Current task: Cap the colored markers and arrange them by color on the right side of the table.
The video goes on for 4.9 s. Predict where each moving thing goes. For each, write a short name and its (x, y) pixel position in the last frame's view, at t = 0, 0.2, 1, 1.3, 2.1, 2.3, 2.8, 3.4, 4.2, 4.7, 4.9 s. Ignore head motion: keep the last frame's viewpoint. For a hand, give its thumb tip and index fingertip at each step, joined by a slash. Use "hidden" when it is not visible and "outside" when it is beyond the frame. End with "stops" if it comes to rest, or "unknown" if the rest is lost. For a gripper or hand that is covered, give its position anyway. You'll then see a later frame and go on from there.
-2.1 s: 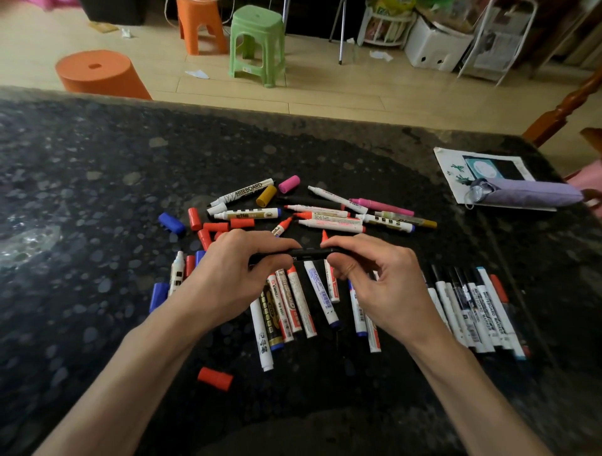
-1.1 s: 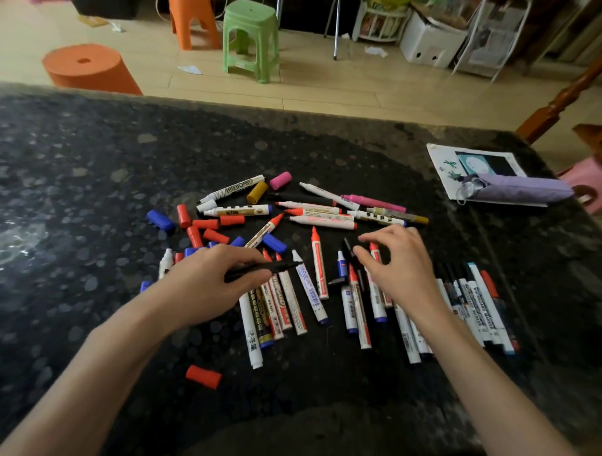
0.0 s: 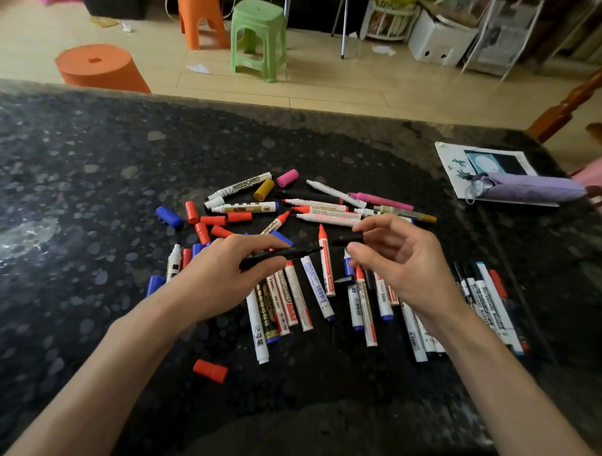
thin black pen: (280, 256) (277, 255) (289, 258) (314, 271) (295, 269) (286, 267) (295, 268) (321, 263) (366, 283) (351, 294) (342, 290)
black pen cap: (348, 241) (337, 247) (333, 252) (349, 247) (378, 234) (374, 235) hidden hidden hidden (360, 245) (360, 245)
left hand: (286, 258)/(295, 251) (282, 258)/(293, 250) (288, 261)/(303, 261) (324, 277)/(324, 294) (310, 270)/(312, 281) (299, 271)/(301, 262) (298, 283)/(309, 256) (295, 290)/(330, 245) (246, 248)/(272, 224) (221, 242)/(252, 221) (179, 242)/(215, 220)
right hand: (351, 250)/(356, 233) (340, 260)/(345, 244) (330, 258)/(325, 240) (341, 253)/(335, 248) (368, 236)/(377, 217) (366, 239)/(369, 226) (313, 254)/(308, 256) (318, 262)/(326, 248) (358, 272)/(364, 257) (341, 280)/(352, 268) (332, 284)/(348, 277)

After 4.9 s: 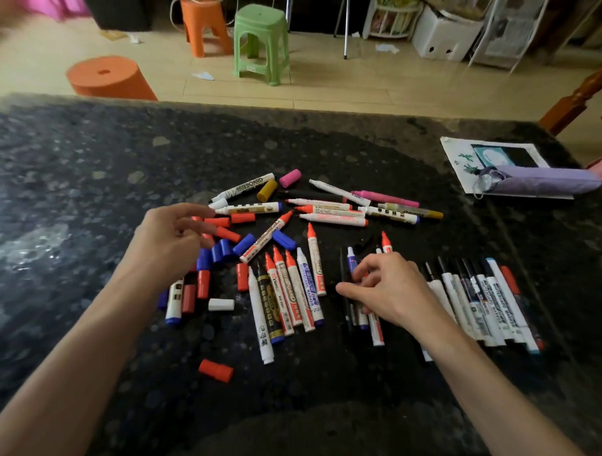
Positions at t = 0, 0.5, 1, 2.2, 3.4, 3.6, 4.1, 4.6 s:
thick black marker with red end: (309, 195) (309, 195) (309, 195) (308, 194) (343, 257) (347, 248) (350, 240) (348, 242)
blue marker cap: (284, 241) (284, 241) (284, 241) (284, 241) (284, 241) (289, 242) (296, 227) (297, 232)
left hand: (182, 244)/(216, 221) (165, 238)/(195, 213) (177, 236)/(214, 216) (149, 222)/(176, 196) (270, 233)/(290, 212) (287, 238)/(305, 226) (293, 230)/(299, 211) (291, 237)/(301, 221)
right hand: (336, 283)/(351, 275) (343, 272)/(349, 273) (358, 279)/(366, 276) (301, 194)/(302, 181) (333, 261)/(328, 244) (339, 253)/(335, 236) (342, 245)/(332, 222) (338, 248)/(329, 220)

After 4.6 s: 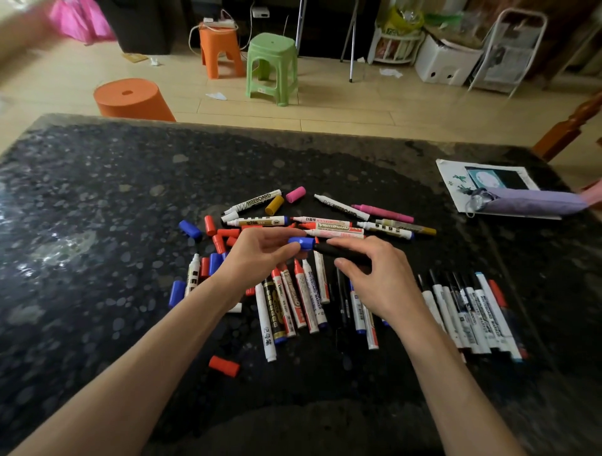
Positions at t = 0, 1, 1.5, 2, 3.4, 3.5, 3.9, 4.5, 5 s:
thick black marker with red end: (346, 254) (355, 252) (357, 247) (349, 260) (366, 244) (333, 248) (280, 264) (199, 241) (157, 255)
blue marker cap: (301, 244) (293, 252) (298, 247) (270, 251) (297, 239) stops
left hand: (296, 248)/(305, 234) (289, 261)/(298, 244) (295, 256)/(303, 241) (268, 260)/(281, 244) (265, 246)/(277, 236) (291, 260)/(300, 254) (279, 260)/(287, 271) (212, 249)/(218, 238) (169, 255)/(161, 249)
right hand: (338, 259)/(330, 234) (347, 266)/(353, 244) (352, 257)/(356, 238) (347, 266)/(346, 255) (366, 247)/(362, 240) (334, 252)/(330, 246) (283, 280)/(279, 259) (301, 273)/(291, 266) (300, 272)/(289, 265)

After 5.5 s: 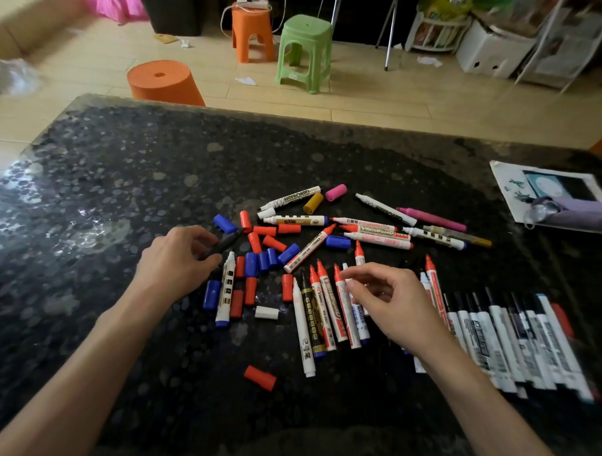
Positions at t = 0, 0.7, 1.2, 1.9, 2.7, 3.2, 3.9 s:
thick black marker with red end: (211, 252) (217, 247) (210, 253) (216, 255) (209, 270) stops
white marker cap: (267, 313) (267, 313) (267, 313) (267, 313) (262, 320) (285, 283) (297, 251)
white marker: (303, 328) (303, 328) (303, 328) (303, 328) (303, 328) (302, 327) (362, 260)
left hand: (219, 253)/(216, 240) (226, 251)/(223, 236) (211, 258)/(214, 242) (217, 248)/(221, 239) (278, 324)/(282, 305) (291, 271)/(286, 271) (292, 246)/(296, 246)
right hand: (348, 282)/(339, 272) (353, 277)/(344, 267) (356, 275)/(346, 266) (366, 268)/(359, 268) (339, 289)/(341, 288) (282, 346)/(312, 344) (375, 263)/(367, 254)

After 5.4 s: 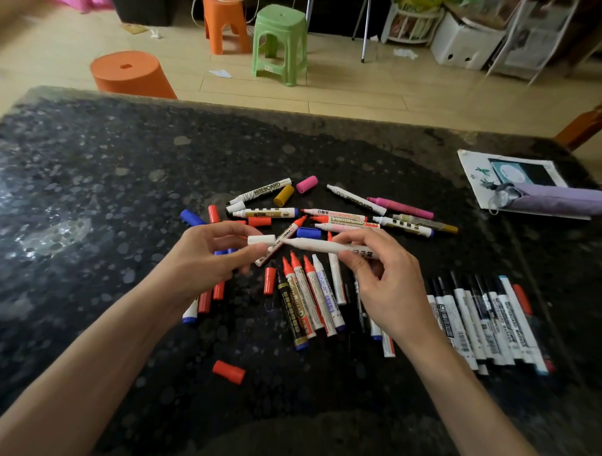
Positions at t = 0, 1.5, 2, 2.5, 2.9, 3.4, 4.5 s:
white marker cap: (262, 241) (472, 267) (528, 281) (526, 285) stops
white marker: (331, 247) (495, 323) (566, 333) (559, 333) (553, 333) stops
gold marker: (426, 224) (426, 224) (426, 224) (426, 224) (426, 224) (418, 220) (421, 208)
left hand: (268, 243)/(267, 239) (337, 274)/(355, 253) (416, 293)/(429, 272) (368, 280)/(386, 265) (314, 263)/(332, 252) (311, 256)/(327, 240) (323, 251)/(335, 237)
right hand: (342, 249)/(334, 239) (475, 296)/(484, 299) (537, 305)/(543, 303) (510, 287)/(519, 276) (428, 229)/(421, 213) (434, 221)/(429, 214) (431, 220)/(432, 209)

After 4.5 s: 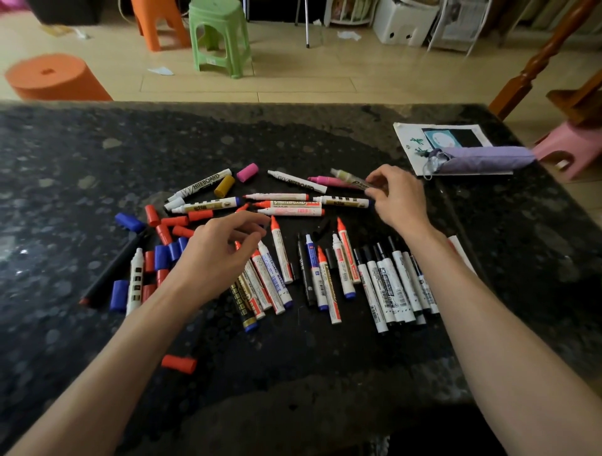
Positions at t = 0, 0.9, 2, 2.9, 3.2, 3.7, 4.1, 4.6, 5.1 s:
gold marker: (357, 181) (144, 218) (228, 248) (236, 253) (257, 243) (421, 261) (499, 283) (492, 283) (490, 282)
gold marker cap: (224, 186) (223, 179) (274, 239) (276, 248) (294, 220) (416, 213) (480, 244) (472, 246) (473, 249)
left hand: (258, 233)/(269, 218) (156, 215)/(165, 220) (238, 248)/(247, 238) (248, 247)/(263, 241) (266, 238)/(278, 229) (342, 256)/(348, 235) (389, 265)/(397, 253) (381, 261)/(391, 248) (332, 247)/(344, 233)
right hand: (367, 191)/(367, 181) (204, 175)/(231, 174) (276, 247)/(267, 227) (273, 252)/(267, 237) (285, 227)/(284, 224) (412, 210)/(412, 213) (483, 242)/(478, 248) (475, 246)/(477, 238) (389, 208)/(393, 195)

